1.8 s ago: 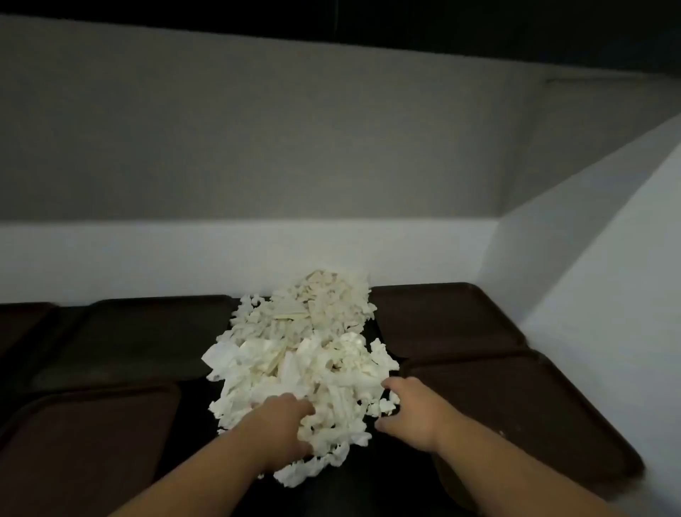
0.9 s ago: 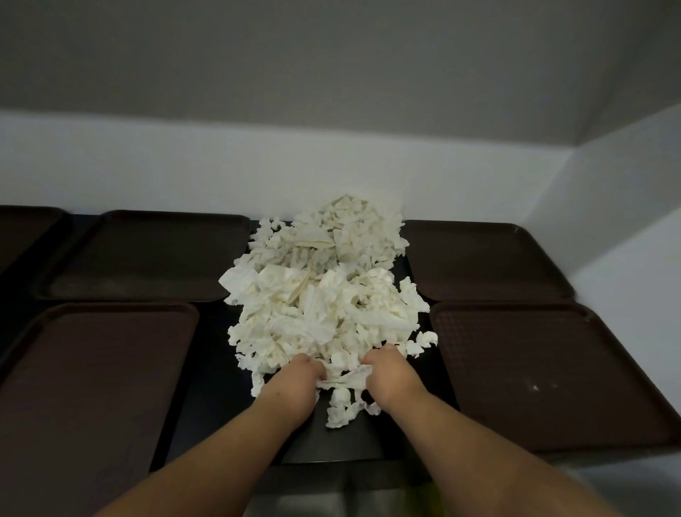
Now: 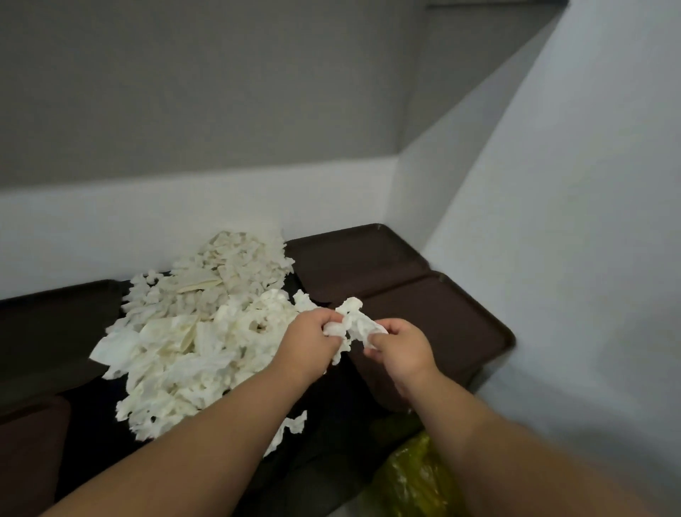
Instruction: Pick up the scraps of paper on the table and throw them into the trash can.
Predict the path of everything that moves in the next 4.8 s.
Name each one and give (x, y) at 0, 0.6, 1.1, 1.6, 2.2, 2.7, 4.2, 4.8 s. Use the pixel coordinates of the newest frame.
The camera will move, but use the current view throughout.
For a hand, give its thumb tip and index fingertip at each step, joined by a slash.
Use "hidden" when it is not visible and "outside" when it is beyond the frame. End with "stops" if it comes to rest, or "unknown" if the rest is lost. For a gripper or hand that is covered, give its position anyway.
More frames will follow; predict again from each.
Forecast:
bunch of white paper scraps: (352, 325) (484, 417) (467, 457) (434, 485) stops
small white paper scraps: (289, 427) (289, 427) (289, 427) (289, 427) (289, 427) (289, 427) (247, 387) (353, 354)
small crumpled white paper wad: (321, 349) (321, 349) (321, 349) (321, 349) (321, 349) (321, 349) (313, 369) (446, 362)
left hand: (337, 337)/(348, 322) (520, 408)/(525, 394) (514, 404)/(506, 395) (501, 373)/(501, 369) (338, 368)/(336, 357) (275, 431)/(267, 389) (256, 385)/(256, 370) (362, 364)/(365, 354)
right hand: (372, 341)/(369, 329) (556, 425)/(556, 422) (550, 428)/(551, 427) (536, 389)/(535, 386) (435, 342)/(430, 330) (333, 382)/(333, 356) (322, 374)/(314, 381) (441, 365)/(445, 356)

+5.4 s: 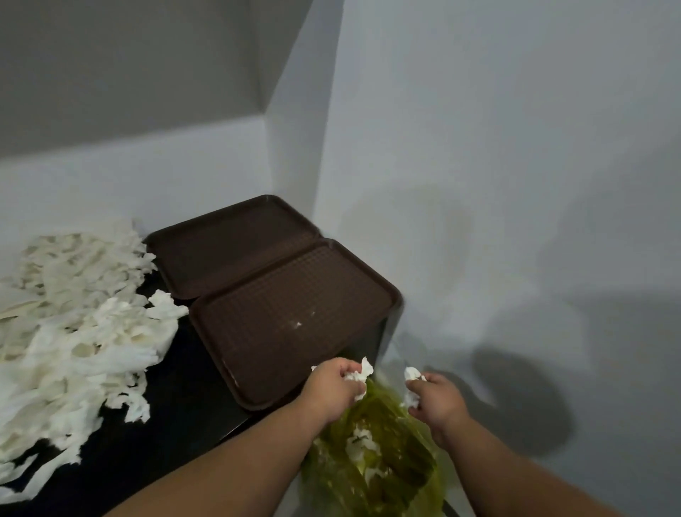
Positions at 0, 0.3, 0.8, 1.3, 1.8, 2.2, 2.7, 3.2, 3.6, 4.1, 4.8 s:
small white paper scraps: (360, 373) (374, 385) hidden hidden hidden hidden hidden hidden hidden hidden hidden
small crumpled white paper wad: (413, 384) (395, 410) hidden hidden hidden hidden hidden hidden hidden hidden hidden
twisted white paper scrap: hidden hidden hidden hidden hidden hidden hidden outside outside outside (246, 377)
long crumpled white paper scrap: hidden hidden hidden hidden hidden hidden hidden (96, 383) (92, 368) (135, 326) (352, 338)
left hand: (364, 385)/(362, 371) (374, 390)/(369, 372) (373, 382)/(371, 373) (266, 407)/(263, 395) (57, 478)/(60, 454) outside (14, 492)/(14, 451) outside/(3, 463) outside outside (227, 373)/(232, 371)
right hand: (408, 385)/(411, 382) (410, 388)/(415, 380) (419, 374)/(420, 369) (363, 370)/(363, 360) (209, 402)/(210, 382) (95, 424)/(103, 396) (101, 372)/(105, 344) (82, 391)/(81, 372) (94, 354)/(87, 344) (145, 320)/(141, 311) (363, 338)/(357, 330)

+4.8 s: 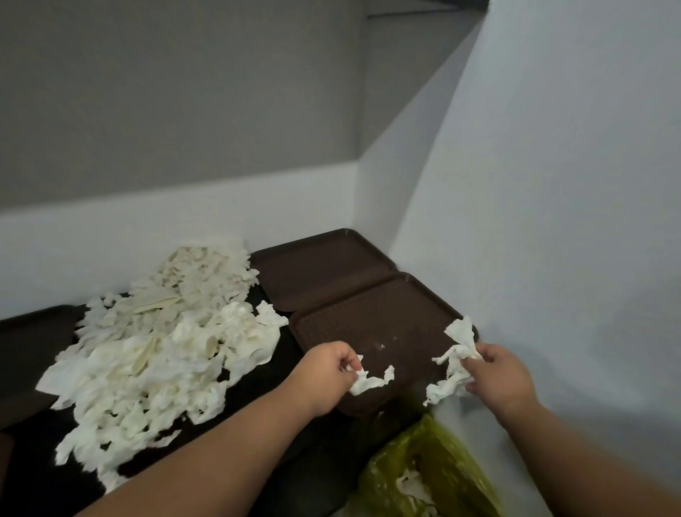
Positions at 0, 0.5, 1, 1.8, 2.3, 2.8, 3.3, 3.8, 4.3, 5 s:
twisted white paper scrap: (370, 379) (470, 415) (482, 407) hidden hidden hidden hidden hidden hidden hidden
long crumpled white paper scrap: (454, 360) (515, 411) (504, 404) hidden hidden hidden hidden hidden hidden hidden
crumpled white paper strip: hidden hidden hidden hidden hidden hidden (155, 440) (136, 434) (131, 392) (320, 366)
ragged white paper strips: hidden hidden hidden hidden hidden hidden (191, 398) (193, 379) (218, 363) (390, 350)
left hand: (354, 373)/(358, 372) (456, 402)/(460, 401) (485, 402)/(483, 394) (451, 377)/(451, 373) (311, 370)/(311, 365) (146, 455)/(146, 415) (127, 464)/(149, 441) (113, 441)/(128, 431) (106, 402)/(124, 389) (301, 364)/(315, 360)
right hand: (465, 362)/(460, 354) (523, 414)/(520, 408) (514, 415)/(516, 406) (487, 381)/(484, 380) (373, 347)/(372, 339) (234, 401)/(238, 385) (198, 411)/(191, 391) (214, 394)/(201, 400) (239, 368)/(226, 355) (407, 363)/(405, 345)

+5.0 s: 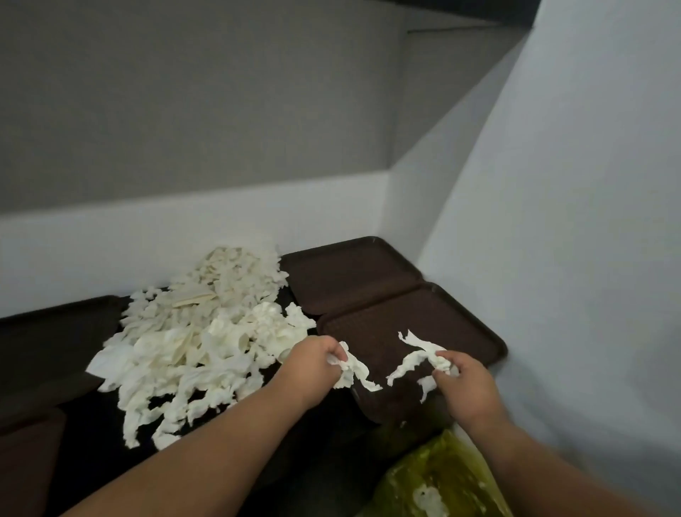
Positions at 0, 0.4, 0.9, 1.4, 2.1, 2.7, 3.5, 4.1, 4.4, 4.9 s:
crumpled white paper strip: (352, 369) (476, 383) (508, 418) (519, 462) hidden hidden hidden hidden hidden hidden
ragged white paper strips: (421, 358) (531, 382) (529, 435) (522, 471) hidden hidden hidden hidden hidden hidden
wide white paper scrap: hidden hidden hidden hidden hidden hidden (219, 382) (200, 405) (199, 399) (230, 354)
torn white paper scraps: hidden hidden hidden hidden hidden hidden (246, 381) (236, 389) (243, 377) (300, 356)
left hand: (333, 366)/(347, 363) (458, 379)/(468, 378) (503, 411)/(508, 407) (516, 418)/(512, 409) (418, 379)/(421, 376) (213, 408)/(215, 401) (212, 397)/(214, 377) (194, 425)/(195, 404) (176, 412)/(191, 394) (216, 359)/(220, 347)
right hand: (437, 373)/(434, 355) (539, 403)/(535, 391) (532, 449)/(534, 436) (546, 451)/(548, 440) (462, 378)/(464, 367) (298, 375)/(300, 360) (249, 387)/(246, 361) (246, 376)/(238, 374) (263, 369)/(253, 378) (311, 360)/(305, 349)

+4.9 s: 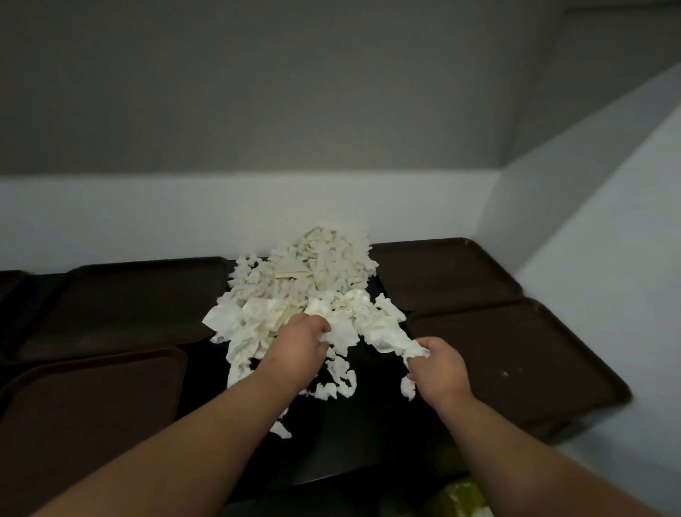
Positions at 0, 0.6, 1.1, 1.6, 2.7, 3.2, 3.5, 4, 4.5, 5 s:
wide white paper scrap: (338, 335) (563, 389) (639, 465) (651, 487) hidden hidden hidden hidden hidden hidden
torn white paper scraps: (404, 352) (633, 431) outside hidden hidden hidden hidden hidden hidden hidden
handful of small white paper scraps: hidden (287, 420) (287, 420) (287, 420) (287, 420) (281, 423) (292, 411) (322, 379) (286, 378) (310, 400)
handful of crumpled white paper bits: hidden (341, 377) (341, 377) (341, 377) (341, 377) (341, 377) (341, 377) (337, 355) (344, 356) (383, 392)
left hand: (326, 338)/(329, 326) (547, 396)/(555, 383) (630, 470)/(631, 458) (636, 494)/(630, 481) (444, 389)/(448, 387) (285, 430)/(281, 378) (286, 416)/(299, 371) (320, 391)/(323, 378) (288, 381)/(292, 373) (306, 403)/(322, 393)
right hand: (416, 359)/(410, 346) (652, 455)/(647, 447) (646, 512)/(653, 513) outside (508, 390)/(506, 381) (370, 406)/(393, 368) (349, 399)/(370, 352) (338, 369)/(324, 347) (356, 358)/(338, 354) (397, 403)/(380, 392)

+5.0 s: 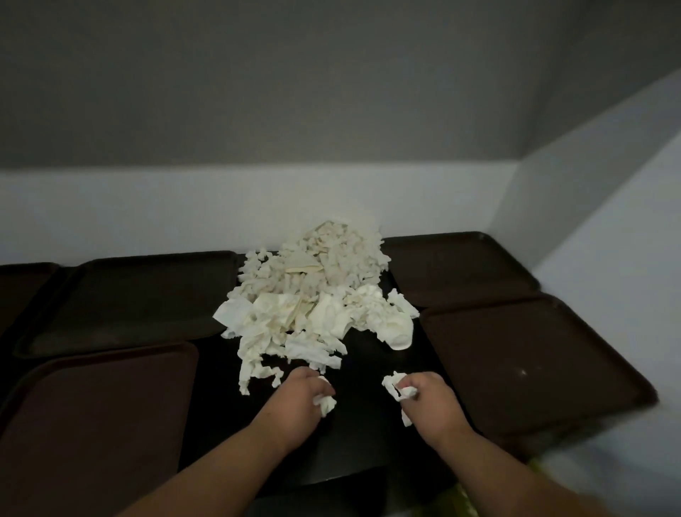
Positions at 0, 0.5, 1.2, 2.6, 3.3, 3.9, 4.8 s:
handful of small white paper scraps: (325, 400) (457, 439) (663, 511) hidden hidden hidden hidden
handful of crumpled white paper bits: (399, 391) (573, 465) outside hidden hidden hidden hidden
folded white paper scraps: (312, 349) (312, 349) (312, 349) (312, 349) (312, 349) (331, 350) (320, 352)
left hand: (320, 402)/(336, 392) (440, 438)/(457, 430) (626, 507)/(635, 492) (432, 412)/(438, 401) (300, 386)/(285, 351) (321, 357)/(327, 343) (301, 356)/(318, 350)
right hand: (414, 403)/(396, 391) (583, 483)/(573, 463) outside (540, 411)/(539, 407) (381, 380)/(384, 357) (383, 321)/(367, 290) (392, 318)/(373, 319)

